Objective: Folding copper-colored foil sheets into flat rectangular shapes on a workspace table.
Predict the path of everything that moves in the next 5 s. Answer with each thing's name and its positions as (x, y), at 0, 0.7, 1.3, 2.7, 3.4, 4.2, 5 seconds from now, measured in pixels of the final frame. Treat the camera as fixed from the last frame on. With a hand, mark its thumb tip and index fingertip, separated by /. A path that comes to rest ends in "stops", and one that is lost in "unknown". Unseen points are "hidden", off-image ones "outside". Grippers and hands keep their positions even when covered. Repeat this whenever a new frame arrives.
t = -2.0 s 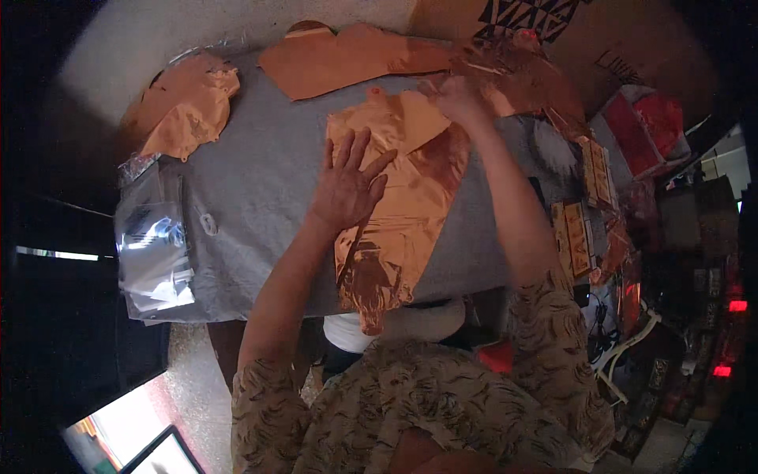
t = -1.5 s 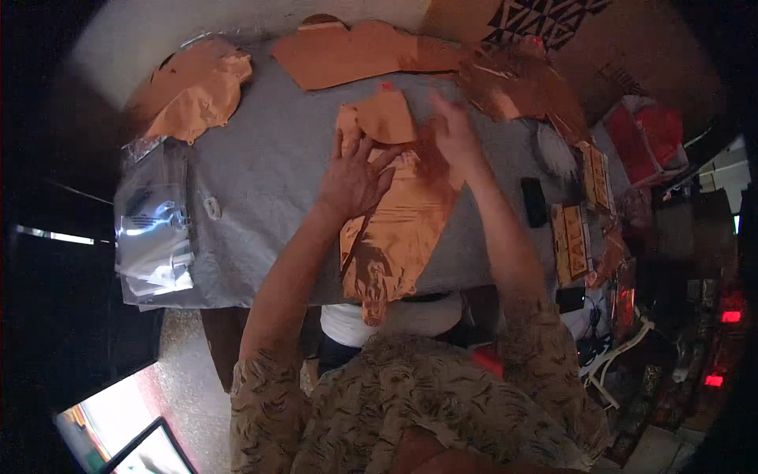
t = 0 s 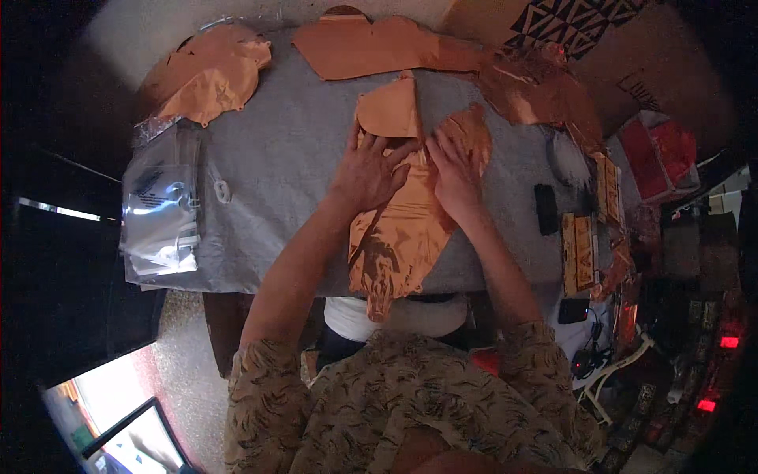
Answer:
right hand: (439, 170)/(429, 136) (427, 121)/(438, 114) (412, 115)/(421, 113) (438, 162)/(428, 135) (437, 162)/(425, 136) (444, 159)/(422, 139) (431, 161)/(418, 139)

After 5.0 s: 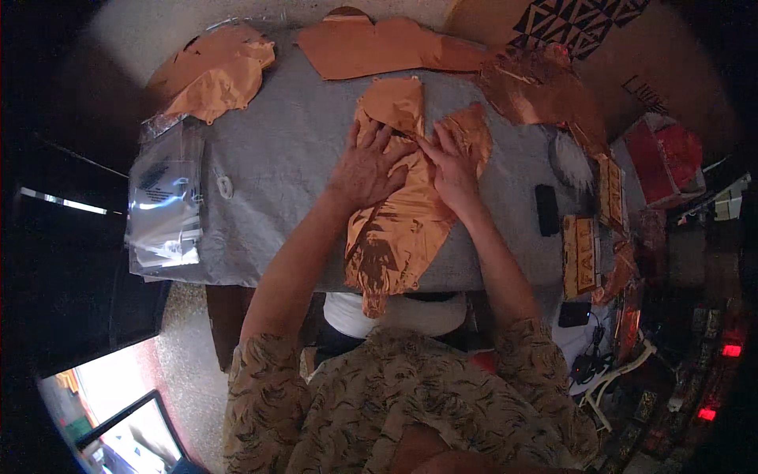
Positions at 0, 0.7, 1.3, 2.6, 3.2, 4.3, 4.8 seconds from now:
right hand: (430, 160)/(417, 138) (438, 161)/(413, 140) (436, 162)/(417, 140) (440, 163)/(419, 138) (447, 120)/(418, 101) (405, 131)/(410, 96) (397, 210)/(385, 195)

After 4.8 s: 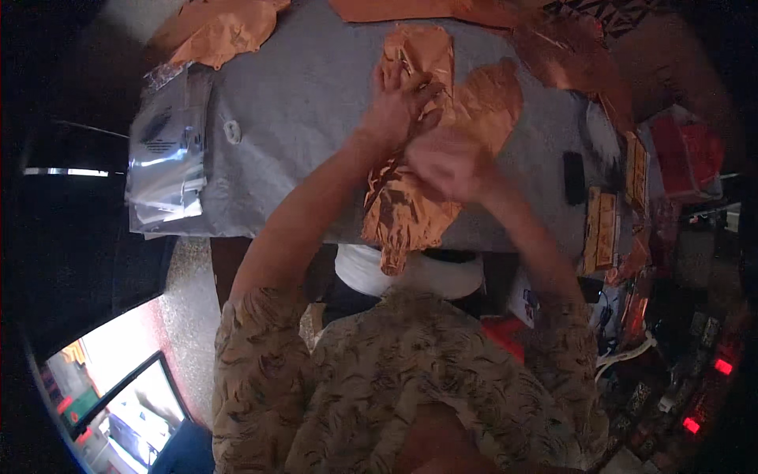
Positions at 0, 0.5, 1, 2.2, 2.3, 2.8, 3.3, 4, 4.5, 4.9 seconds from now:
copper foil balloon: (431, 145) (437, 149) (436, 150) (440, 150) (439, 149) (425, 147) (419, 148) (414, 146) stops
left hand: (439, 109)/(441, 85) (440, 113)/(442, 86) (440, 112)/(442, 86) (443, 112)/(445, 86) (439, 113)/(441, 86) (441, 117)/(437, 94) (433, 122)/(437, 95) (423, 116)/(430, 89) (372, 43)/(378, 25) (452, 84)/(446, 76)
right hand: (427, 159)/(415, 142) (382, 269)/(368, 240) (500, 112)/(518, 116) (508, 110)/(516, 113) (507, 108)/(513, 108) (514, 104)/(521, 82) (455, 130)/(464, 103) (434, 136)/(446, 104) (427, 130)/(441, 101) (426, 137)/(439, 106)

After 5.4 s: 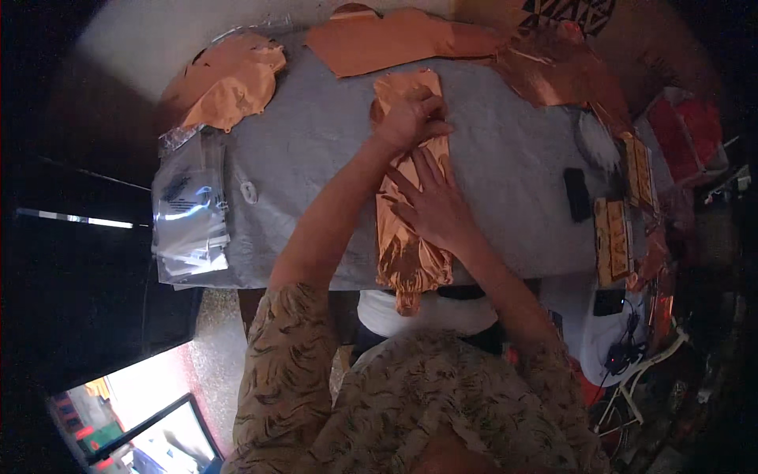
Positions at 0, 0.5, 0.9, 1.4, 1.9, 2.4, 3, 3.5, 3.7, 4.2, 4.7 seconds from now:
left hand: (446, 128)/(437, 113) (444, 126)/(433, 107) (446, 127)/(433, 109) (446, 129)/(432, 110) (437, 120)/(427, 101) (347, 113)/(346, 93) (361, 204)/(384, 187) (351, 205)/(373, 189) (359, 215)/(377, 195) (356, 207)/(377, 187) (390, 221)/(413, 181)
right hand: (394, 204)/(390, 165) (396, 284)/(370, 254) (415, 222)/(405, 191) (422, 259)/(401, 236) (455, 181)/(430, 175) (455, 184)/(433, 177) (456, 180)/(429, 175) (449, 179)/(427, 173) (447, 182)/(428, 176) (450, 182)/(427, 174) (455, 179)/(430, 171)

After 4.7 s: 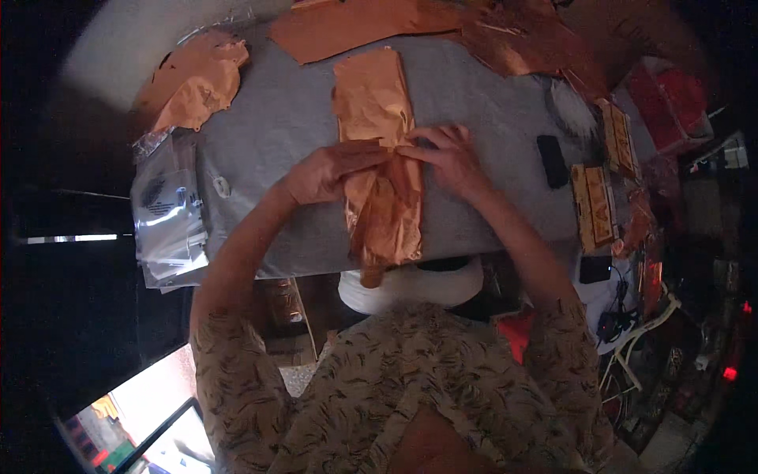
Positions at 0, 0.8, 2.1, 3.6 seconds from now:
copper foil balloon: (379, 159) (370, 95) (367, 109) (366, 115)
left hand: (365, 200)/(386, 159) (358, 113)/(364, 132) (350, 157)/(341, 156) (351, 162)/(344, 158)
right hand: (430, 155)/(404, 149) (411, 139)/(418, 133) (406, 126)/(421, 134) (369, 117)/(383, 81)

